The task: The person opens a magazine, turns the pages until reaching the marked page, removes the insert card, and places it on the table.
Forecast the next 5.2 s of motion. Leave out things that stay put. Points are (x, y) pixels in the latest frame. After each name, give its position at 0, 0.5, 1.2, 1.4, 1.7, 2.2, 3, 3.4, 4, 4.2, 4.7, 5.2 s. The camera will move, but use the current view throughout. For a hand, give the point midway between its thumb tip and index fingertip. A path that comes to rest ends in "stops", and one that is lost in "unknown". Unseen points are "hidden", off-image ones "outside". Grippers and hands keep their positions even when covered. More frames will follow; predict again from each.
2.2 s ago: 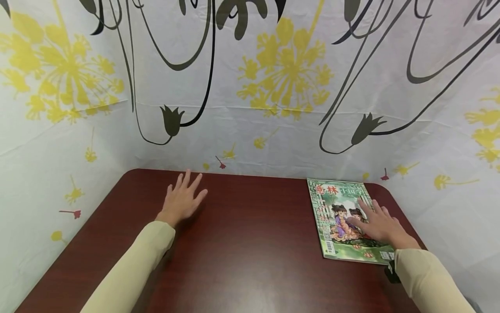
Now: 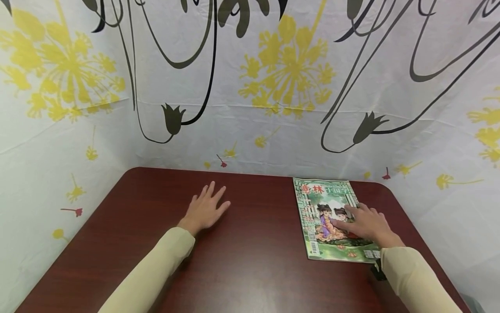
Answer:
green illustrated magazine: (333, 219) (326, 219) (316, 218) (313, 218) (308, 218) (299, 217) (289, 217) (284, 216) (278, 216) (276, 215) stops
right hand: (345, 215) (338, 217) (329, 218) (326, 217) (320, 218) (311, 216) (301, 215) (298, 215) (299, 219) (299, 228) (303, 238) (303, 239)

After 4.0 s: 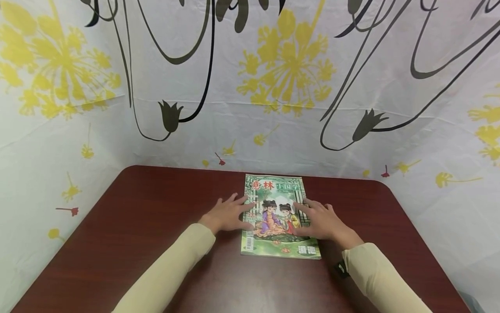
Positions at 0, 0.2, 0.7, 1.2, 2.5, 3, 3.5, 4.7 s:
right hand: (298, 217) (298, 226) (302, 237) (302, 237) (301, 237) (301, 235) (304, 229) (307, 224)

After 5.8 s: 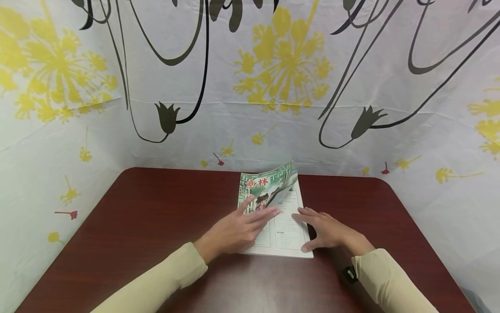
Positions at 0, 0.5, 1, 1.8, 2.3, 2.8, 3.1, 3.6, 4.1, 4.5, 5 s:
green illustrated magazine: (271, 212) (269, 210) (263, 207) (246, 209) stops
left hand: (263, 222) (253, 215) (248, 210) (247, 221) (247, 216) (245, 215) (242, 216) (243, 215) (252, 212) (256, 217) (256, 219)

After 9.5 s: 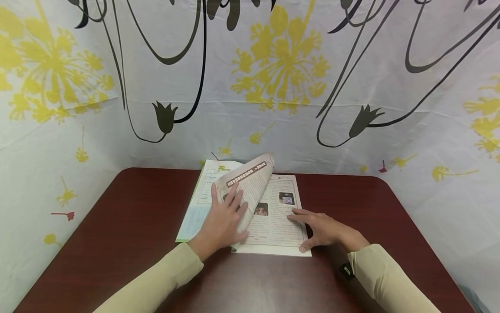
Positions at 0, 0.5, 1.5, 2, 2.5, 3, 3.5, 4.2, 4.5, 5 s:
left hand: (251, 217) (247, 213) (247, 216) (246, 216) (246, 215) (250, 215) (264, 224) (269, 234) (267, 229) (271, 224)
right hand: (298, 233) (299, 232) (298, 233) (299, 235) (299, 235) (300, 234) (300, 234) (296, 230) (294, 225) (299, 222)

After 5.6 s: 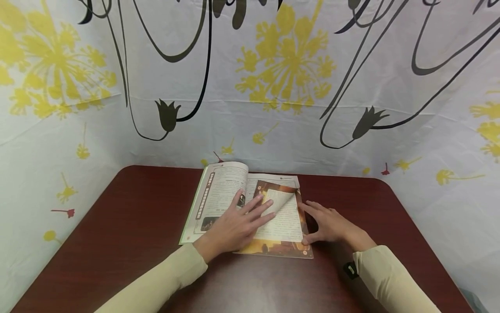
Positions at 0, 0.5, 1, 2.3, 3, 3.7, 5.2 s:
left hand: (270, 220) (263, 223) (261, 225) (249, 223) (249, 221) (256, 222) (275, 232)
right hand: (305, 222) (302, 236) (303, 236) (302, 236) (302, 236) (301, 235) (299, 227)

